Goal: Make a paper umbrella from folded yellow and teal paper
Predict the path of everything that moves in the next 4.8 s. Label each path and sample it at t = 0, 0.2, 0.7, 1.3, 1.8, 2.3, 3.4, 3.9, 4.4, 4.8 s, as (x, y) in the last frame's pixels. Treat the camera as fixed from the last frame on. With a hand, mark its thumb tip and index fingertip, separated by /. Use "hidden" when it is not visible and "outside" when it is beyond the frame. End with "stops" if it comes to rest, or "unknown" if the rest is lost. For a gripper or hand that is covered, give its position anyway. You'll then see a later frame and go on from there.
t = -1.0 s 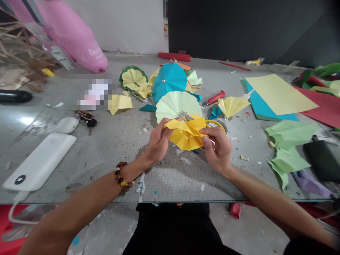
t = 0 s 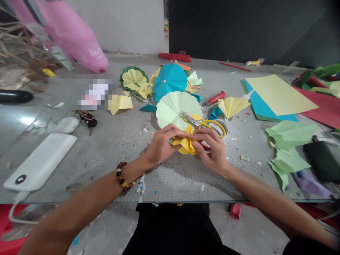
yellow pleated paper circle with cutouts: (186, 142) (187, 142) (189, 142) (195, 138) (188, 134) (192, 135) (191, 141) (189, 137) (188, 133) (187, 130)
left hand: (182, 140)/(189, 136) (180, 139)/(191, 133) (183, 143)/(188, 138) (179, 133)/(177, 130) (173, 127)/(165, 123) (185, 144)/(189, 148) (182, 139)/(180, 138) (170, 128)/(172, 132) (172, 128)/(177, 119) (175, 129)/(173, 116)
right hand: (195, 143)/(190, 137) (193, 148)/(190, 136) (195, 143)/(196, 143) (220, 131)/(216, 135) (213, 136)/(208, 137) (198, 140)/(201, 135) (194, 143)/(198, 134) (199, 142)/(199, 131) (202, 143)/(201, 131) (206, 143)/(208, 128)

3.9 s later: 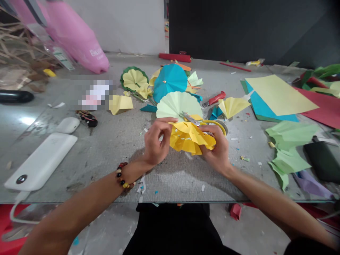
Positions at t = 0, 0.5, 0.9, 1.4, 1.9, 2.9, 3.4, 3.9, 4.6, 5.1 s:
yellow pleated paper circle with cutouts: (190, 137) (188, 133) (187, 130) (187, 130) (187, 132) (189, 127) (188, 131) (191, 130) (191, 127) (191, 124)
left hand: (171, 128)/(172, 132) (172, 128)/(178, 119) (175, 129)/(174, 117) (180, 132)/(176, 122) (180, 132)/(176, 128) (172, 121)/(174, 111) (176, 123)/(170, 126) (179, 128)/(180, 126) (169, 118)/(171, 113) (167, 114)/(166, 110)
right hand: (199, 142)/(199, 131) (203, 143)/(201, 131) (206, 143)/(209, 128) (206, 140)/(201, 133) (203, 139)/(199, 134) (211, 131)/(206, 131) (208, 134)/(204, 132) (207, 131)/(203, 128) (218, 129)/(211, 135) unknown

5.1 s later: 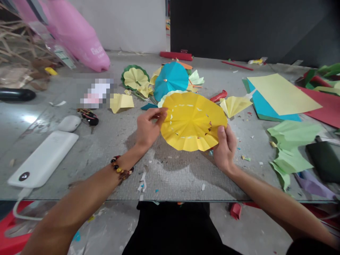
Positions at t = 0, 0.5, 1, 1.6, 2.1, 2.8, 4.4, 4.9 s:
yellow pleated paper circle with cutouts: (192, 123) (186, 127) (185, 133) (180, 139) (174, 137) (179, 133) (184, 123) (190, 120)
left hand: (168, 112)/(167, 109) (178, 125)/(172, 104) (183, 130)/(179, 111) (176, 122)/(167, 128) (160, 113)/(154, 122) (163, 108)/(155, 117) (161, 106)/(157, 108) (168, 113)/(161, 94)

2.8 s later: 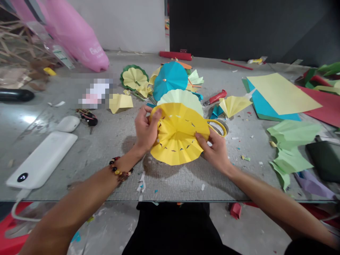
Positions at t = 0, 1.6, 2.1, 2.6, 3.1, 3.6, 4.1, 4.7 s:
yellow pleated paper circle with cutouts: (178, 133) (183, 123) (189, 120) (189, 118) (189, 116) (181, 116) (178, 114) (194, 117)
left hand: (162, 108)/(154, 118) (160, 106)/(156, 108) (167, 113)/(160, 94) (163, 111)/(158, 98) (159, 109)/(151, 91) (161, 111)/(155, 96) (155, 108)/(153, 98) (179, 141)/(175, 130)
right hand: (197, 135)/(194, 133) (203, 130)/(203, 129) (208, 127)/(208, 121) (210, 125)/(209, 121) (216, 124)/(212, 120) (187, 151)/(184, 150) (182, 157)/(180, 150) (195, 150)/(191, 145)

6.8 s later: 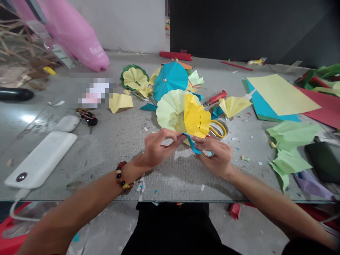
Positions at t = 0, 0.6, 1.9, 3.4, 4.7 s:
folded teal pleated paper: (192, 144) (189, 141) (191, 132) (196, 144) (193, 142)
left hand: (184, 137)/(177, 142) (194, 155)/(187, 141) (180, 132)/(178, 115) (190, 151)/(192, 152) (191, 151)/(186, 143)
right hand: (196, 148)/(193, 150) (193, 148)/(189, 146) (201, 142)/(204, 138) (195, 146)/(190, 136) (190, 152)/(188, 138)

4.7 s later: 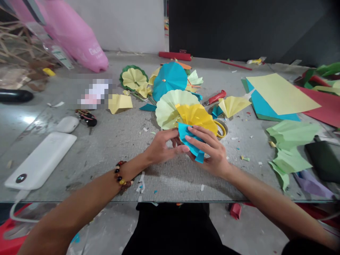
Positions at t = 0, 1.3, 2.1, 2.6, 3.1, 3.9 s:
left hand: (191, 151)/(185, 143) (188, 142)/(183, 147) (184, 141)/(184, 145) stops

